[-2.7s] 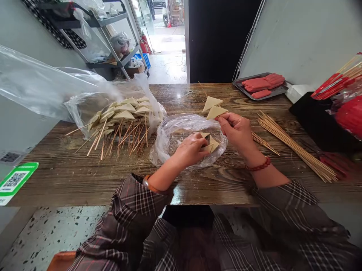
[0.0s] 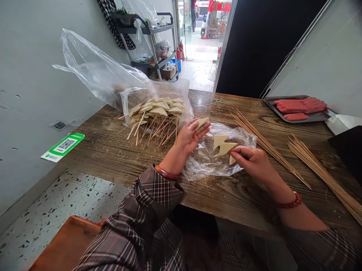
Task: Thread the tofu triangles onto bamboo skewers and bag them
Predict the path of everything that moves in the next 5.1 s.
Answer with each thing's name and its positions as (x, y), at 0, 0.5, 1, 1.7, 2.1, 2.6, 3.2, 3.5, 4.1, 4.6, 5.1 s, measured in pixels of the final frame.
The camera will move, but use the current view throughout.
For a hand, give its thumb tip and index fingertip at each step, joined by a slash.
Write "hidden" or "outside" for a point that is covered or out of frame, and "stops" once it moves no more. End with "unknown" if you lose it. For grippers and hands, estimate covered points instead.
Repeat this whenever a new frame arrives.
bamboo skewer with tofu triangles: (223, 145) (223, 146) (222, 145) (222, 145) (222, 145) (220, 145) (220, 142) (219, 142) (238, 128) (222, 137) (223, 136)
tofu triangle: (203, 123) (204, 123) (206, 123) (206, 124) (208, 126) (210, 129) (211, 129) (210, 129) (232, 115) (214, 127) (215, 125)
left hand: (199, 123)/(199, 120) (201, 122)/(200, 119) (204, 124)/(203, 122) (206, 120)/(211, 123) (209, 121)/(213, 127) (213, 124)/(216, 129) (216, 127)/(218, 129) (216, 127)/(216, 130) (214, 126)/(216, 129) (226, 136)/(225, 132) (232, 142)/(229, 138)
right hand: (231, 154)/(227, 156) (231, 154)/(228, 158) (229, 154)/(226, 158) (230, 153)/(226, 156) (229, 154)/(226, 156) (227, 153)/(224, 157) (226, 152)/(222, 153) (225, 152)/(219, 152) (246, 140)/(239, 140) (228, 149)/(223, 149) (228, 148)/(224, 148)

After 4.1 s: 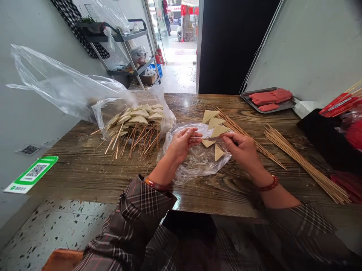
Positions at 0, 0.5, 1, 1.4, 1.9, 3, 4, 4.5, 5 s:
bamboo skewer with tofu triangles: (217, 126) (203, 138) (203, 137) (203, 137) (203, 136) (196, 136) (141, 122) (118, 125) hidden
tofu triangle: (209, 115) (194, 129) (195, 127) (195, 127) (195, 127) (186, 128) (132, 120) (111, 124) hidden
left hand: (195, 128)/(197, 130) (206, 136)/(205, 132) (211, 142)/(210, 138) (209, 140)/(207, 135) (208, 140)/(206, 136) (199, 132)/(197, 129) unknown
right hand: (224, 138)/(219, 138) (211, 148)/(206, 148) (210, 147)/(207, 148) (210, 148)/(204, 146) (210, 150)/(203, 144) (211, 151)/(206, 148) (151, 125)/(157, 128) (123, 129)/(122, 126) (148, 122)/(151, 116)

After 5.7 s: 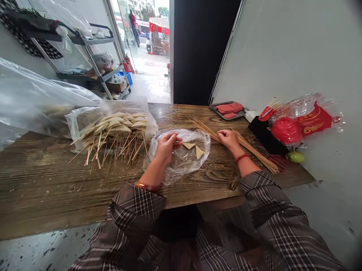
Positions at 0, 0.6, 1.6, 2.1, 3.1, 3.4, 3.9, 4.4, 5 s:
tofu triangle: (189, 145) (189, 145) (191, 148) (187, 145) (177, 137) (178, 137) (180, 136) (183, 138) (184, 139)
bamboo skewer: hidden (197, 120) hidden (202, 145) (187, 143) (186, 142) (187, 142) stops
left hand: (178, 134)/(178, 136) (180, 135)/(179, 137) (191, 153)/(192, 149) (186, 144)/(187, 148) (177, 135)/(179, 132) (177, 135)/(179, 133) (181, 135)/(180, 132) (186, 137)/(184, 134) (183, 135)/(187, 138)
right hand: (219, 134)/(216, 134) (199, 120)/(197, 121) unknown

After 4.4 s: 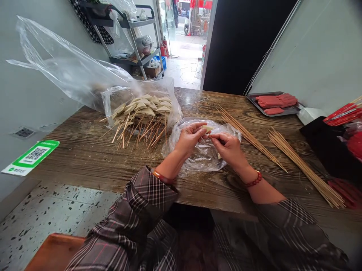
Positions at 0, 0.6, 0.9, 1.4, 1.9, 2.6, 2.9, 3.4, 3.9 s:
tofu triangle: (207, 129) (208, 131) (199, 125) (211, 131) (227, 118) (221, 121) (208, 135) (206, 137) (206, 138)
tofu triangle: (219, 157) (219, 157) (219, 157) (219, 157) (214, 144) (209, 131) (193, 122) stops
bamboo skewer: (212, 136) (212, 136) (207, 138) (214, 136) (228, 122) (223, 126) (213, 138) stops
left hand: (210, 129)/(208, 125) (207, 126)/(211, 130) (199, 119)/(203, 123) (213, 128)/(216, 133) (226, 151)/(231, 151) (212, 134)/(208, 135) (194, 120)/(195, 120) (191, 120)/(195, 121) (190, 120)/(194, 121)
right hand: (212, 139)/(207, 139) (209, 139)/(207, 140) (209, 141)/(205, 142) (210, 138)/(208, 141) (228, 125)/(224, 129) (223, 129)/(220, 131) (213, 140)/(210, 141) (212, 143)/(207, 143) (212, 143)/(208, 143)

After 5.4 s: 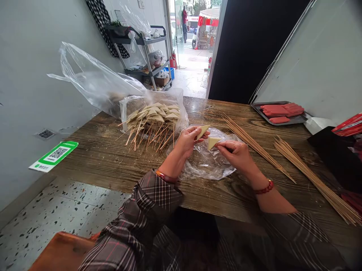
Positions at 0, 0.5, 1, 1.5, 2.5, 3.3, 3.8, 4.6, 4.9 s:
tofu triangle: (213, 142) (212, 142) (213, 142) (212, 142) (215, 139) (215, 138) (212, 140) (206, 137) (206, 138)
tofu triangle: (203, 131) (205, 132) (206, 132) (208, 134) (211, 131) (209, 131) (208, 131) (203, 130) (203, 130)
left hand: (203, 127)/(204, 129) (204, 129)/(206, 130) (206, 130)/(208, 132) (210, 131)/(211, 134) (212, 133)/(214, 132) (202, 124)/(209, 130) (212, 131)/(215, 131) (205, 127)/(207, 130) (205, 127)/(208, 130)

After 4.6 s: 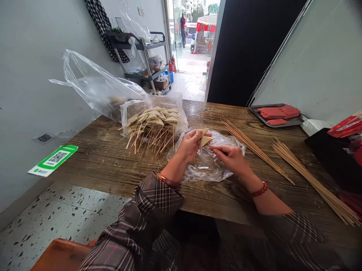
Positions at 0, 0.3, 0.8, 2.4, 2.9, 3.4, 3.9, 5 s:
clear plastic bag of tofu skewers: (154, 118) (154, 118) (154, 118) (156, 121) (152, 123) (157, 121) (153, 125) (143, 136)
left hand: (204, 130)/(207, 132) (204, 130)/(207, 133) (199, 128)/(204, 132) (200, 152)/(201, 152) (104, 117)/(109, 115) (125, 119)/(126, 113) (109, 122)/(112, 125) (104, 128)/(107, 122)
right hand: (213, 150)/(208, 151) (213, 150)/(208, 150) (214, 154)/(210, 152) (172, 106)/(180, 110) (172, 104)/(176, 107) (167, 106)/(179, 93) (185, 112)/(185, 113) (153, 130)/(150, 128)

